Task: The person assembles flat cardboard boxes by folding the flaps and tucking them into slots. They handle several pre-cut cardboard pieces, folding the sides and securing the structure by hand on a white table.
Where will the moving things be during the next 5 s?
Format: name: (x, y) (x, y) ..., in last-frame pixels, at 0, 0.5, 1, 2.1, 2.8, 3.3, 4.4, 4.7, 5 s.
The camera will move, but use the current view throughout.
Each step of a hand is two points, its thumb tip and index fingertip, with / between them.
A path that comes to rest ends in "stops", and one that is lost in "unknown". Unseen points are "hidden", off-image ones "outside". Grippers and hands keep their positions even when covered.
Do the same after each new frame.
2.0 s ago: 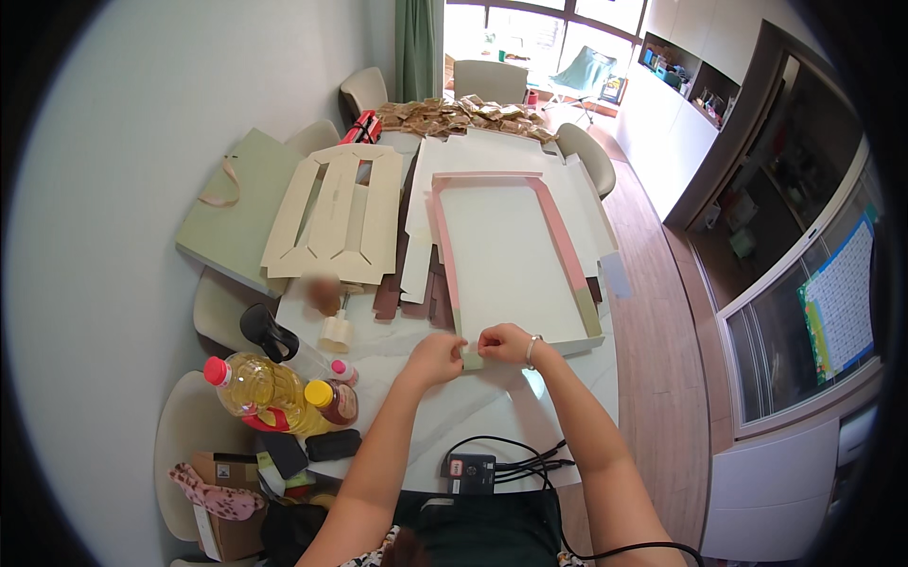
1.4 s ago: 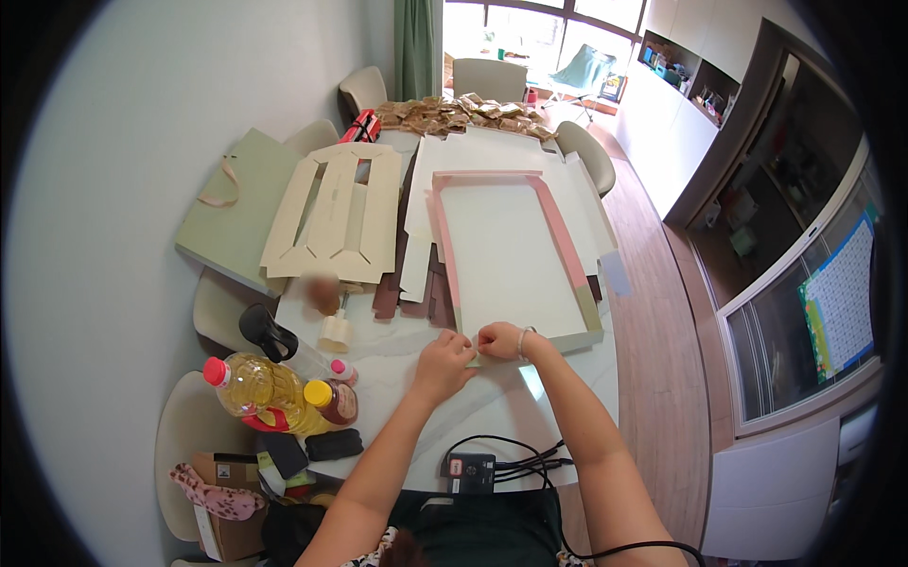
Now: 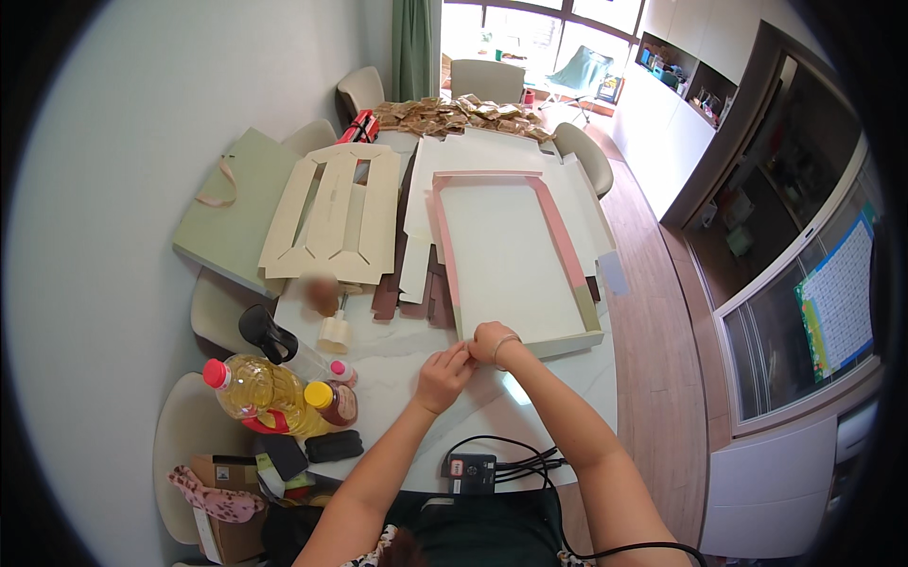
left hand: (470, 365)/(468, 363) (471, 363)/(468, 358) (474, 362)/(472, 355) (471, 364)/(472, 354) (466, 362)/(467, 352) (466, 358)/(467, 354) (476, 353)/(475, 351) (497, 370)/(501, 358) (509, 377)/(513, 362)
right hand: (470, 347)/(477, 347) (469, 346)/(477, 346) (480, 353)/(485, 347) (478, 343)/(484, 345) (471, 344)/(470, 346) (492, 344)/(492, 344) (527, 361)/(524, 353) (516, 371)/(509, 355) (528, 367)/(521, 363)

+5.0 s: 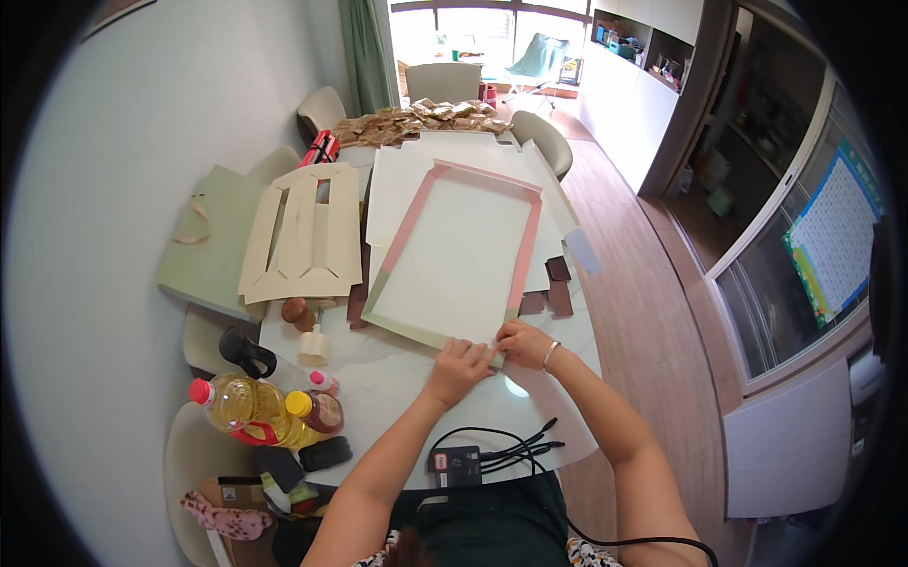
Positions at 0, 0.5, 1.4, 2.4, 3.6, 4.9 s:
pink and green cardboard box tray: (460, 255) (460, 255) (460, 253) (459, 249) (459, 251) (467, 274)
left hand: (488, 368)/(488, 352) (486, 367)/(486, 348) (486, 361)/(487, 338) (456, 350)/(454, 340) (419, 345)/(417, 342) (457, 390)/(449, 387)
right hand: (509, 356)/(501, 352) (504, 358)/(493, 350) (492, 341)/(495, 345) (506, 355)/(500, 354) (447, 344)/(444, 344) (478, 368)/(477, 365)

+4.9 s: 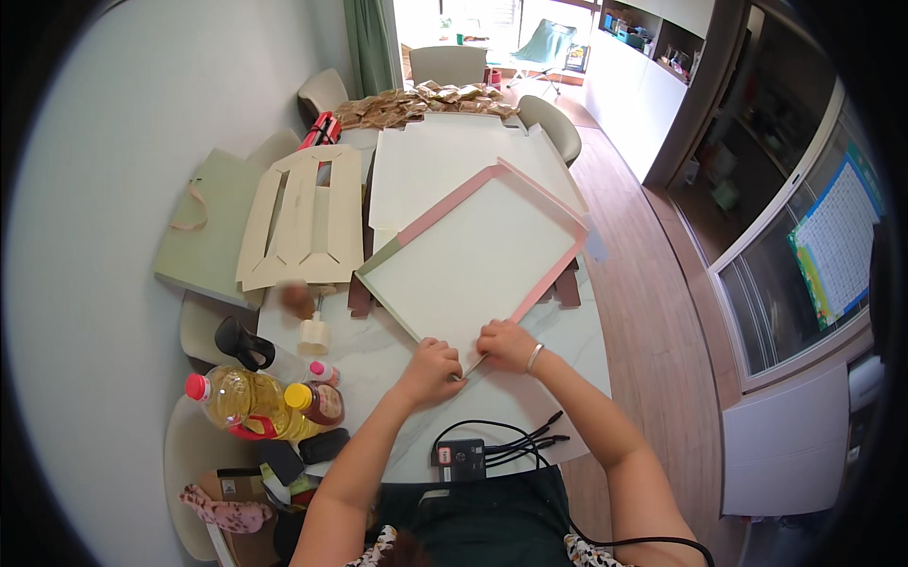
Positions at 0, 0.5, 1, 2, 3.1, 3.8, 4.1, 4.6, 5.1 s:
pink and green cardboard box tray: (474, 261) (485, 271) (488, 285) (482, 284) (475, 280) (472, 263) (470, 267) (472, 267) (474, 277)
left hand: (462, 381)/(454, 378) (445, 367)/(439, 365) (433, 358)/(411, 340) (397, 314)/(383, 306) (412, 309)/(405, 288) (486, 365)/(486, 356) (478, 372)/(480, 366) (467, 362)/(467, 359) (484, 397)/(483, 392)
right hand: (484, 359)/(482, 355) (474, 352)/(481, 349) (462, 357)/(472, 355) (476, 356)/(479, 355) (451, 341)/(454, 340) (493, 360)/(495, 359) (542, 371)/(526, 366) (528, 380)/(514, 372) (517, 393)/(511, 389)

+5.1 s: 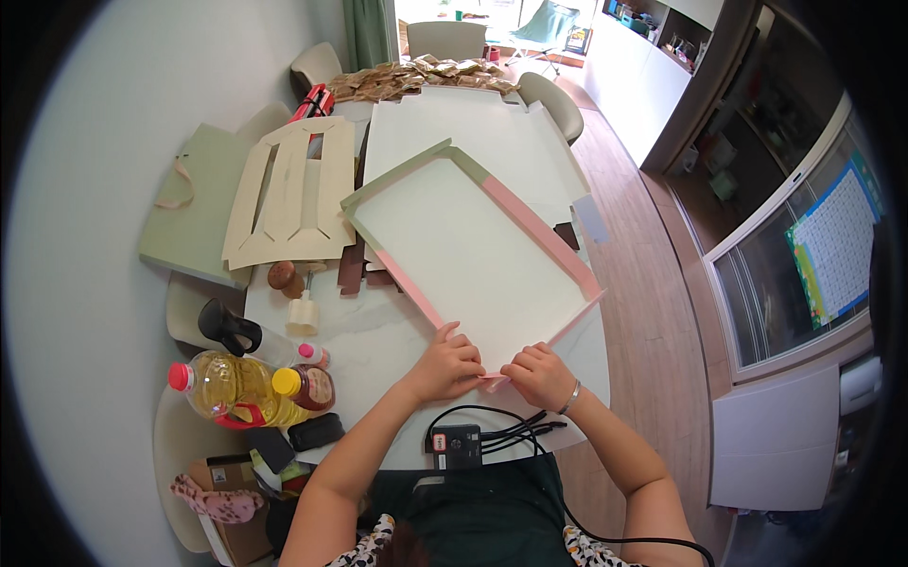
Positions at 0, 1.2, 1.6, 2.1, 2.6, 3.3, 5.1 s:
right hand: (514, 377)/(507, 373) (502, 360)/(495, 354) (497, 357)/(496, 352) (497, 352)/(501, 346) (483, 354)/(484, 346) (484, 350)/(486, 349) (517, 364)/(509, 362)

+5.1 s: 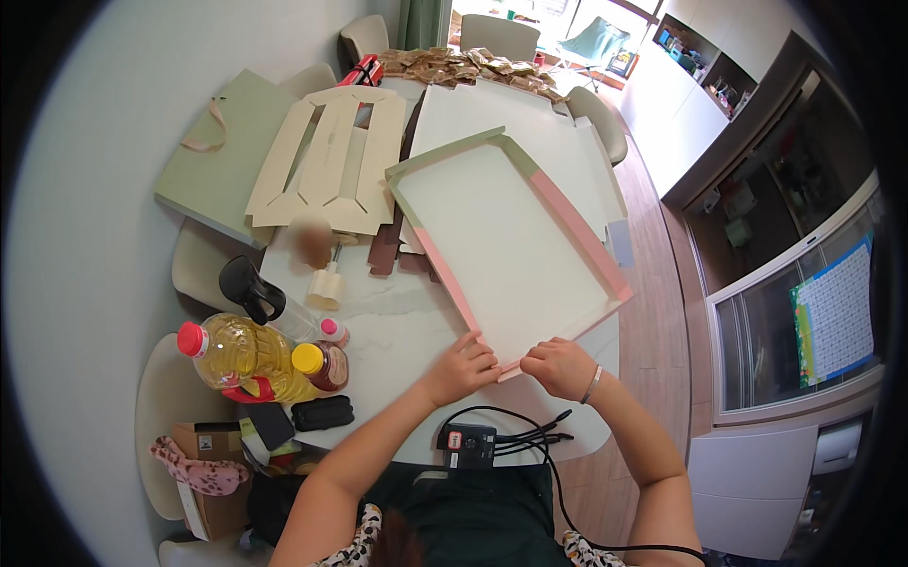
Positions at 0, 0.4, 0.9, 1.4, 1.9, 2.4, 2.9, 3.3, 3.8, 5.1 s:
left hand: (491, 373)/(496, 370) (492, 378)/(498, 370) (493, 382)/(488, 371) (494, 376)/(493, 334) (494, 367)/(495, 347) (493, 368)/(494, 352) (497, 367)/(494, 351) (495, 365)/(491, 350) (486, 358)/(483, 347) (479, 356)/(486, 344)
right hand: (538, 371)/(531, 369) (530, 361)/(528, 357) (517, 343)/(516, 337) (512, 340)/(513, 336) (502, 335)/(501, 333) (503, 352)/(500, 343) (495, 348)/(497, 341) (488, 344)/(493, 336) (487, 335)/(486, 332) (528, 341)/(517, 331)

